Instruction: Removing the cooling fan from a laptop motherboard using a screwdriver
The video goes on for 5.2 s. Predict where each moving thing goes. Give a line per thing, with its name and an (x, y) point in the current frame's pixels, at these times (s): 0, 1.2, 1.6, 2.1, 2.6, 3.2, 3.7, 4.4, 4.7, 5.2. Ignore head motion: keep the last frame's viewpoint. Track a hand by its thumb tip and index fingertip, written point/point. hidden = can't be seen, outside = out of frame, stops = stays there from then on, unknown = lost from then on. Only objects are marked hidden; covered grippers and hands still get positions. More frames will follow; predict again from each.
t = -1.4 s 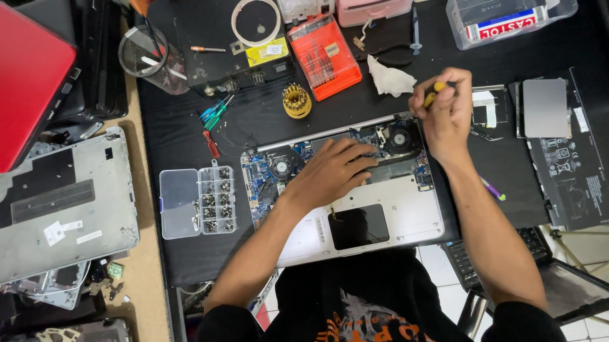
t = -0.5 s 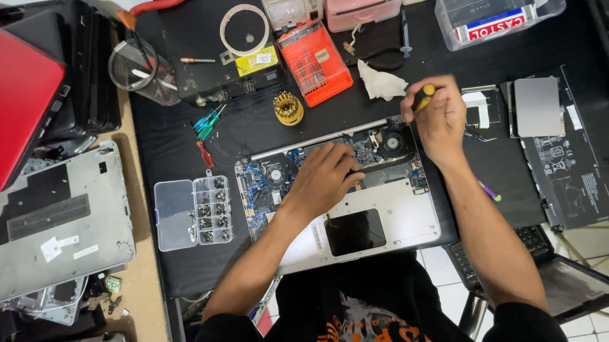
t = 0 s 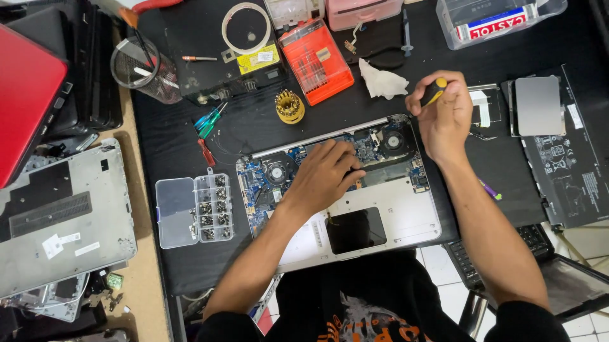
yellow and black screwdriver: (431, 94) (367, 158) (351, 163) (331, 150) (326, 145) (328, 145) (330, 146) (334, 146) stops
black metal tweezers: (481, 137) (481, 137) (455, 125) (467, 84) (451, 89) (447, 92) (447, 95) (441, 98) stops
left hand: (364, 173)/(352, 171) (346, 151)/(354, 149) (336, 144)/(339, 151) (314, 145)/(311, 144) (306, 138)/(306, 139) (307, 139)/(307, 140) (309, 139)/(310, 141) (313, 139)/(313, 143) stops
right hand: (458, 83)/(429, 80) (388, 165)/(396, 150) (458, 130)/(466, 125) (450, 87)/(445, 84) (436, 89)/(432, 91) (433, 90)/(431, 93) stops

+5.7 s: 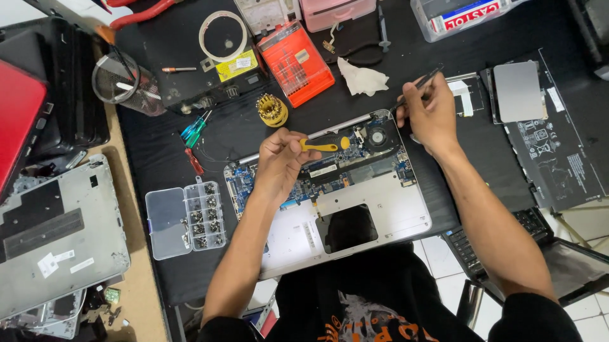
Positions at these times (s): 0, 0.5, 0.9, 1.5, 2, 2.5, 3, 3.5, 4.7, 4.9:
yellow and black screwdriver: (319, 145) (319, 146) (320, 146) (320, 147) (317, 148) (321, 144) (324, 144) (323, 144) (323, 148) (321, 207)
black metal tweezers: (418, 86) (414, 87) (414, 86) (414, 89) (424, 84) (403, 93) (386, 117) stops
left hand: (298, 141)/(297, 145) (297, 142)/(296, 144) (299, 143)/(298, 144) (298, 141)/(298, 143) (294, 141)/(298, 142) (296, 139)/(302, 140) (298, 138)/(305, 139) (297, 140)/(304, 139) (293, 146)/(295, 147) (295, 189)/(299, 181)
right hand: (409, 84)/(409, 87) (407, 85)/(407, 87) (404, 84)/(406, 87) (408, 83)/(408, 88) (425, 74)/(422, 81) (410, 93)/(415, 89) (389, 116)/(389, 114) (385, 119)/(394, 114) (390, 113)/(388, 110) (331, 110)/(332, 118)

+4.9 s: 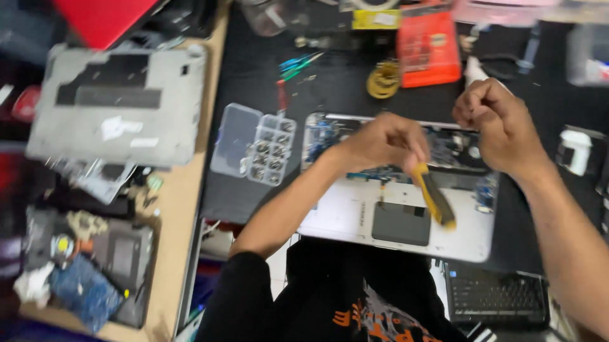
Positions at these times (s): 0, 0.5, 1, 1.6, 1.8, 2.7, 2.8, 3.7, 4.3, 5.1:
yellow and black screwdriver: (430, 193) (171, 267) (113, 238) (491, 185) (527, 192) outside outside outside (586, 202) outside
purple and green toothbrush: (536, 212) (536, 212) (536, 212) (536, 212) (536, 212) (536, 212) (536, 212) (536, 212) (536, 212) (564, 178)
dual cooling fan and heat pipe assembly: (404, 164) (404, 164) (404, 164) (404, 164) (404, 164) (409, 164) (409, 165) (400, 122) (391, 128) (399, 142)
left hand: (416, 164)/(416, 158) (346, 249)/(365, 238) (362, 181)/(374, 170) (435, 181)/(421, 180) (433, 191)/(438, 173) (404, 170)/(419, 163) (404, 171)/(417, 165) (402, 137)/(414, 117) (407, 140)/(406, 127) (415, 152)/(409, 140)
right hand: (479, 107)/(476, 115) (275, 129)/(287, 129) (313, 111)/(314, 108) (442, 192)/(435, 184) (494, 199)/(489, 192) (559, 205)/(556, 197) (567, 208)/(563, 199) (568, 204)/(575, 194) (535, 194)/(570, 175) (582, 175)/(592, 187)

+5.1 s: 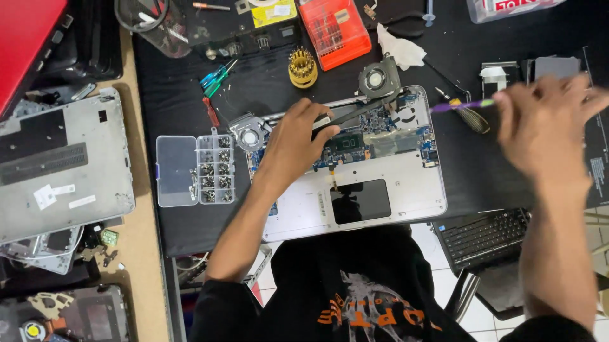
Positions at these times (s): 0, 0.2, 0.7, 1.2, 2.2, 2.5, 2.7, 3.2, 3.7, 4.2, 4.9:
purple and green toothbrush: (481, 104) (467, 95) (461, 74) (444, 87) (480, 73) (483, 101) (473, 98) (501, 77) (476, 64) (466, 66) (455, 96)
dual cooling fan and heat pipe assembly: (321, 122) (321, 119) (317, 117) (326, 113) (367, 67) (370, 66) (370, 68) (371, 66) (369, 69) stops
left hand: (336, 126)/(330, 117) (338, 123)/(331, 114) (332, 119)/(328, 108) (343, 116)/(336, 106) (402, 74)/(376, 48) (403, 72)/(379, 48) (403, 73)/(380, 53) (402, 72)/(380, 52) (400, 75)/(379, 52) stops
right hand: (497, 95)/(511, 103) (494, 87)/(486, 86) (490, 74)/(478, 69) (446, 92)/(447, 97) (454, 76)/(451, 84) (450, 104)/(450, 104) (448, 100)/(448, 105) (483, 70)/(487, 77) (453, 59)/(467, 52) (444, 68)/(450, 58) (442, 88)/(454, 95)

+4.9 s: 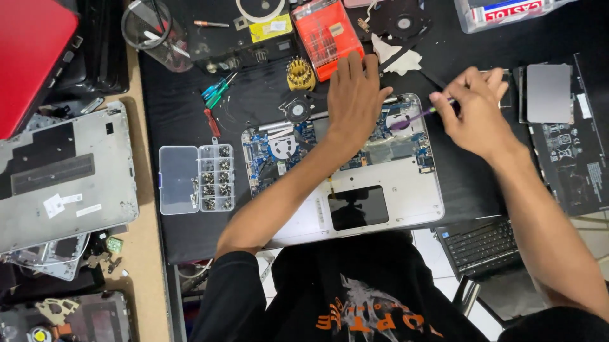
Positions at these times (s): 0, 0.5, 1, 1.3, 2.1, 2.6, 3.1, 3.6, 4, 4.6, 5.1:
purple and green toothbrush: (432, 110) (450, 109) (445, 71) (451, 77) (447, 114) (450, 116) (444, 90) (433, 113) (464, 94) (455, 62) (309, 115)
dual cooling fan and heat pipe assembly: (357, 83) (361, 88) (359, 89) (359, 89) (359, 89) (340, 96) (290, 100) (300, 112) (323, 131) (337, 165) (342, 169)
left hand: (388, 87)/(367, 65) (396, 98)/(370, 72) (393, 105)/(369, 72) (392, 103)/(368, 72) (392, 104)/(370, 74) (371, 116)/(353, 78) (332, 99)/(295, 84) (328, 112)/(313, 102) (348, 134)/(333, 124) (365, 170)/(349, 162) (366, 172)/(354, 166)
right hand: (432, 98)/(445, 104) (452, 90)/(462, 88) (441, 64)/(455, 53) (449, 59)/(465, 57) (449, 93)/(458, 106) (463, 94)/(467, 117) (450, 71)/(460, 89) (435, 99)/(444, 111) (482, 76)/(478, 88) (459, 39)/(472, 49) (307, 105)/(318, 107)

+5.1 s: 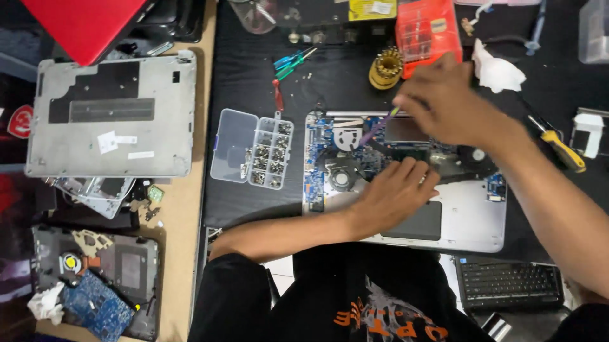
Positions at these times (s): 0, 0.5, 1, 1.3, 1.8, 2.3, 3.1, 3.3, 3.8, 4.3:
purple and green toothbrush: (392, 114) (374, 97) (371, 107) (368, 100) (381, 102) (390, 96) (367, 105) (386, 95) (376, 102) (395, 98)
left hand: (437, 188)/(426, 179) (436, 185)/(424, 177) (438, 187)/(425, 179) (437, 187)/(426, 178) (435, 185)/(425, 177) (431, 181)/(425, 175) (432, 182)/(425, 174) (432, 182)/(424, 173) (432, 184)/(426, 172) (427, 176)/(422, 175)
right hand: (397, 103)/(403, 107) (377, 86)/(388, 83) (378, 95)/(392, 97) (374, 91)/(385, 92) (387, 88)/(396, 92) (398, 79)/(411, 84) (368, 95)/(379, 92) (395, 76)/(408, 85) (381, 92)/(397, 92) (393, 82)/(415, 91)

